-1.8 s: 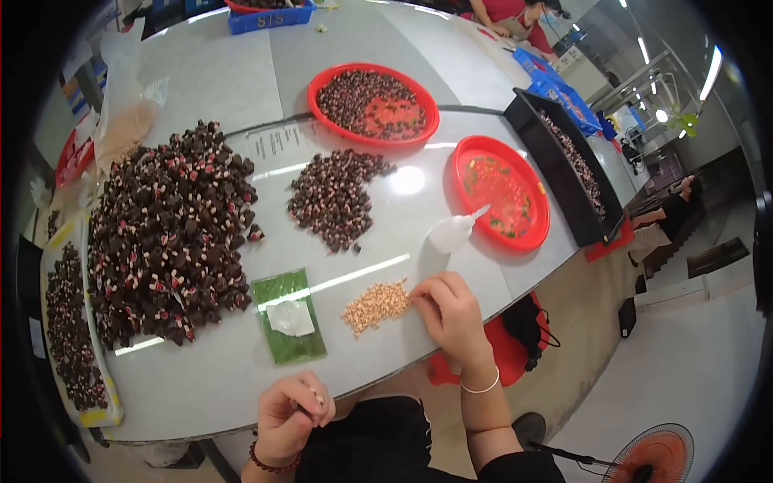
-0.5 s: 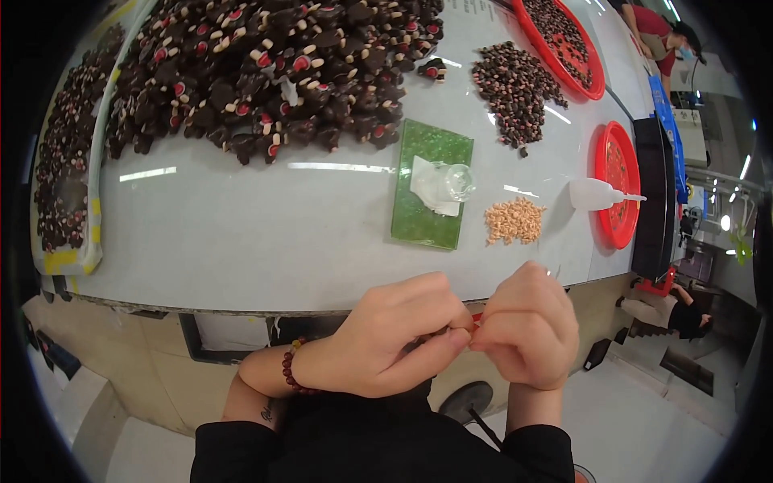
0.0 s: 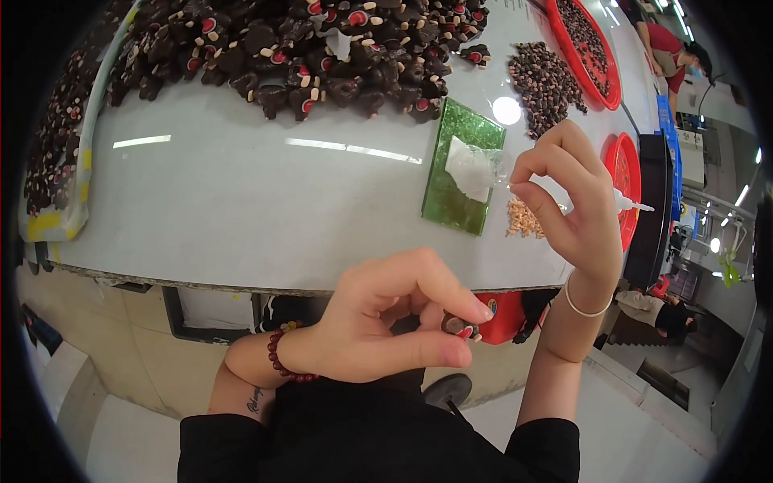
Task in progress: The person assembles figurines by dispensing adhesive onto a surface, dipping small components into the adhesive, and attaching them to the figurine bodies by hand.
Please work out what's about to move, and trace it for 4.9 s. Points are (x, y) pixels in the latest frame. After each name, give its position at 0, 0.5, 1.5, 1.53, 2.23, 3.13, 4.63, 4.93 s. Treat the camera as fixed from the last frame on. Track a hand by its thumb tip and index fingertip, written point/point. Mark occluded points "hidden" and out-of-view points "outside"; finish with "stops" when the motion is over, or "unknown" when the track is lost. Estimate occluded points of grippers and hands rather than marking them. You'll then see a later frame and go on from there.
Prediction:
brown figurine with red patch: (460, 327) (467, 309) (504, 322) (504, 322) (484, 332) (471, 316) (491, 306) (497, 325)
tiny beige figurine part: (508, 186) (513, 231) (515, 330) (514, 330) (501, 339) hidden hidden hidden
small dark brown figurine part: hidden hidden hidden hidden (544, 143) (499, 319) (507, 337) (504, 340)
left hand: (459, 369)/(461, 314) (445, 291)/(470, 298) (495, 307)/(510, 307) (495, 308)/(509, 307) (476, 321)/(482, 331) (491, 331)/(495, 314) (483, 356)/(504, 283) (496, 368)/(511, 303)
right hand: (523, 190)/(530, 178) (505, 279)/(525, 274) (497, 325)/(520, 321) (497, 325)/(520, 321) (548, 152)/(555, 151) (508, 319)/(520, 305) (501, 324)/(522, 328) (500, 328)/(518, 329)

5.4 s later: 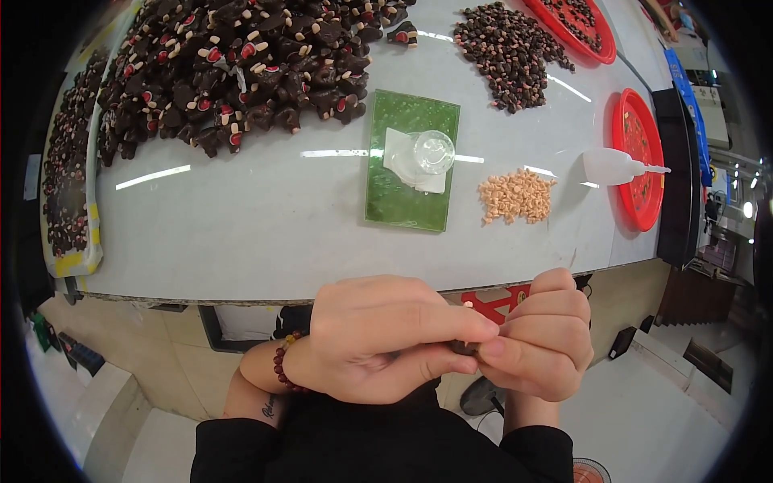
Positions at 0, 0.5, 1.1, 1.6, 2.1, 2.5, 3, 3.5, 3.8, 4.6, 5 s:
brown figurine with red patch: (463, 343) (441, 337) hidden hidden hidden hidden hidden hidden hidden hidden hidden
brown figurine with red patch: hidden hidden hidden (192, 171) (179, 172) (353, 317) (409, 334) (392, 308) (379, 325) (369, 300) (409, 323)
small dark brown figurine part: (471, 349) (455, 341) hidden hidden hidden hidden hidden hidden hidden hidden hidden
tiny beige figurine part: hidden hidden hidden hidden (506, 217) (488, 255) (445, 335) (457, 315) (458, 270) (456, 171) (458, 329)
left hand: (474, 363)/(483, 326) (448, 358)/(453, 321) (122, 158)/(111, 138) (205, 182)/(197, 160) (187, 174)/(169, 168) (348, 333)/(371, 319) (421, 340)/(435, 327) (410, 318)/(428, 311) (396, 328)/(421, 282) (363, 340)/(385, 278) (425, 350)/(421, 301)
right hand: (463, 341)/(483, 342) (449, 337)/(466, 339) (465, 313)/(487, 311) (526, 270)/(540, 268) (513, 223)/(522, 219) (498, 258)/(515, 254) (423, 323)/(443, 335) (446, 320)/(450, 300) (460, 270)/(479, 259) (479, 169)/(480, 156) (453, 326)/(458, 324)

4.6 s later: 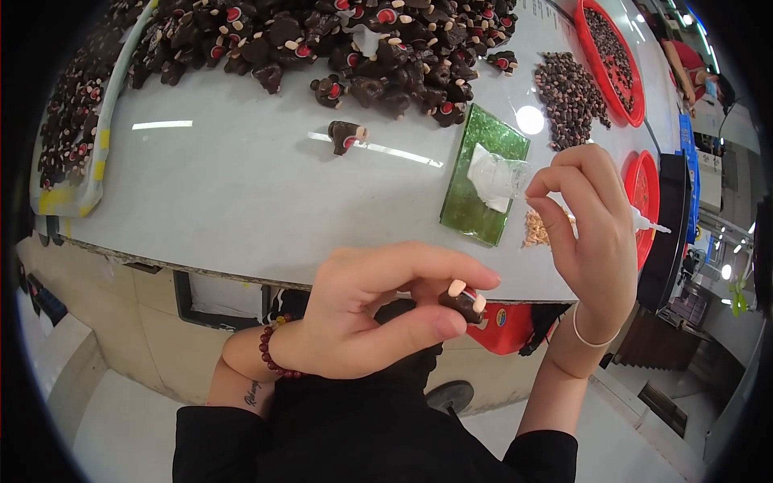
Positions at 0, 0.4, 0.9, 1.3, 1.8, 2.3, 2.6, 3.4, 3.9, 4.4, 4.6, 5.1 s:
brown figurine with red patch: (463, 302) (483, 326) (503, 336) (491, 330) (457, 298) (474, 311) (449, 300) (470, 316) (470, 321) (476, 322) (484, 335) (490, 338)
tiny beige figurine part: (524, 198) (520, 334) (517, 331) (506, 346) hidden hidden hidden hidden hidden hidden hidden hidden
small dark brown figurine part: hidden hidden hidden hidden (558, 150) (549, 152) (540, 185) (490, 316) (523, 186) (550, 319) (502, 366) (499, 341)
left hand: (462, 339)/(472, 283) (490, 351)/(502, 307) (492, 354)/(514, 313) (488, 368)/(499, 317) (433, 301)/(461, 279) (457, 317)/(476, 303) (451, 309)/(450, 306) (476, 323)/(477, 313) (473, 339)/(490, 301) (476, 365)/(487, 284) (477, 379)/(496, 308) (499, 360)/(510, 316)
right hand: (541, 201)/(551, 193) (516, 331)/(522, 329) (504, 323)/(521, 326) (519, 318)/(541, 307) (566, 158)/(574, 155) (565, 166)/(568, 157) (535, 209)/(544, 196) (496, 310)/(515, 297) (533, 207)/(541, 199) (533, 297)/(558, 305) (505, 338)/(517, 355) (506, 336)/(510, 341)

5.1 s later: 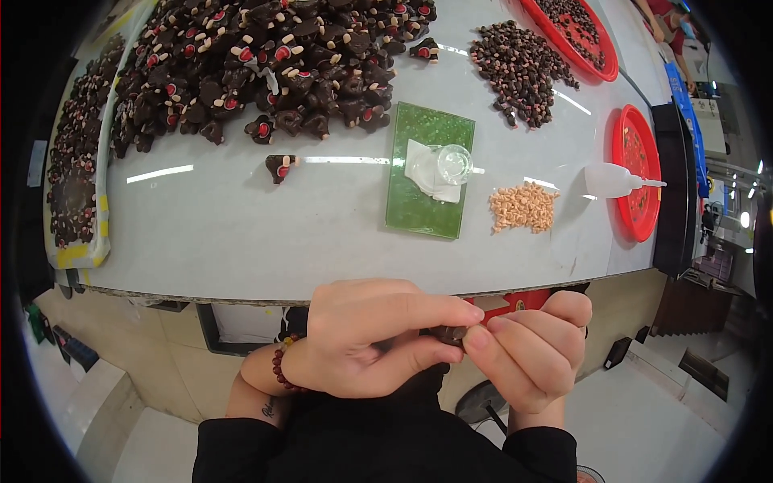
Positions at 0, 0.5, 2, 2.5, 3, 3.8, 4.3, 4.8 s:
brown figurine with red patch: (447, 334) (400, 351) hidden hidden hidden hidden hidden hidden
brown figurine with red patch: (280, 168) (280, 168) (417, 325) (436, 332) (410, 314) (465, 317) (437, 354) (411, 322)
small dark brown figurine part: (459, 337) (411, 356) hidden hidden hidden hidden hidden hidden
tiny beige figurine part: hidden hidden (488, 233) (475, 182) (456, 183) (486, 319) (460, 364) hidden
small dark brown figurine part: hidden hidden hidden hidden hidden hidden (518, 122) (461, 311)
left hand: (462, 356)/(465, 309) (410, 375)/(416, 324) (379, 281)/(432, 316) (435, 353)/(466, 334) (384, 307)/(414, 296) (438, 299)/(471, 300) (417, 345)/(459, 343) (428, 328)/(437, 332)
right hand: (473, 330)/(467, 335) (460, 335)/(469, 339) (500, 231)/(503, 225) (489, 180)/(502, 167) (473, 191)/(481, 178) (462, 309)/(489, 313) (531, 130)/(535, 121) (469, 305)/(480, 283)

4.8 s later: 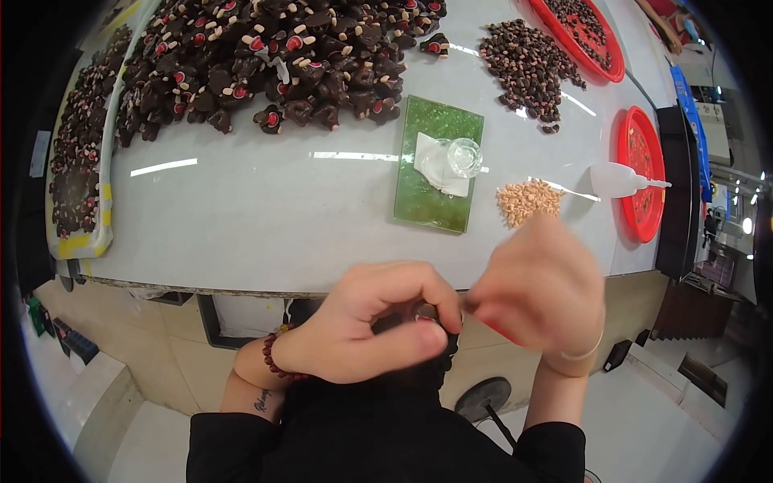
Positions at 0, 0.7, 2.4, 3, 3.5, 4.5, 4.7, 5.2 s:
brown figurine with red patch: (418, 315) (469, 315) (474, 336) (470, 335) (81, 174) hidden hidden hidden
brown figurine with red patch: hidden hidden hidden hidden hidden (260, 165) (260, 192) (333, 237)
small dark brown figurine part: (469, 305) (475, 311) (482, 350) (477, 340) hidden hidden hidden hidden
tiny beige figurine part: hidden hidden hidden hidden hidden (512, 230) (508, 237) (516, 326)
left hand: (436, 321)/(444, 326) (461, 309)/(454, 333) (468, 377)/(484, 315) (475, 354)/(483, 314) (97, 150)/(90, 129) (274, 175)/(270, 145) (278, 178)/(261, 175) (464, 335)/(456, 332)
right hand: (476, 299)/(488, 277) (480, 306)/(491, 296) (499, 330)/(494, 352) (482, 335)/(482, 344) (508, 295)/(516, 294) (522, 237)/(529, 232) (519, 242)/(526, 239) (499, 324)/(527, 316)

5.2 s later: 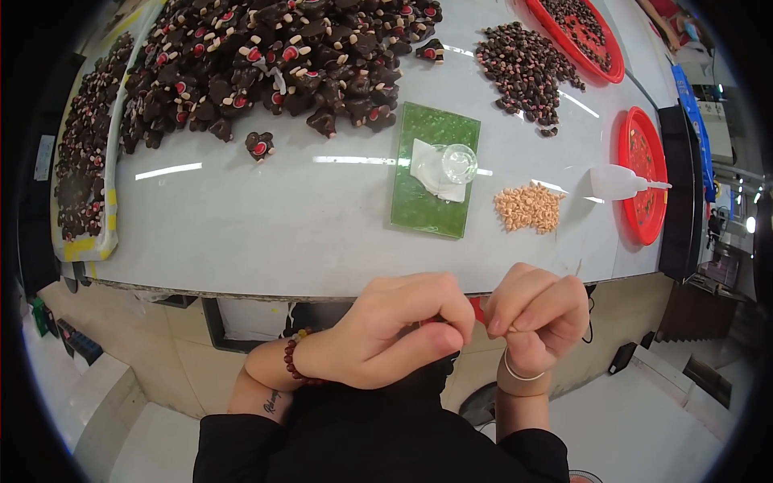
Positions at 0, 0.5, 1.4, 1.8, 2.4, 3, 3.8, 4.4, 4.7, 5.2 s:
brown figurine with red patch: (332, 243) (414, 290) (383, 285) (407, 306) (431, 318) (424, 314) (432, 305) (405, 299) (404, 279) (404, 281)
tiny beige figurine part: (512, 330) (490, 307) (469, 177) (474, 312) (473, 322) hidden hidden hidden hidden hidden
small dark brown figurine part: hidden hidden hidden hidden hidden (551, 130) (458, 315) (442, 303) (495, 172) (479, 172)
left hand: (459, 338)/(453, 336) (439, 315)/(446, 288) (355, 286)/(405, 275) (373, 263)/(412, 302) (406, 278)/(452, 326) (399, 284)/(429, 325) (454, 323)/(458, 313) (431, 307)/(436, 298) (403, 290)/(443, 263) (397, 299)/(425, 265)
right hand: (496, 327)/(523, 320) (487, 303)/(494, 298) (482, 186)/(488, 168) (462, 317)/(474, 308) (443, 321)/(473, 311) (567, 139)/(564, 128) (460, 316)/(464, 308) (454, 296)/(455, 290) (505, 181)/(509, 173) (497, 183)/(499, 174)

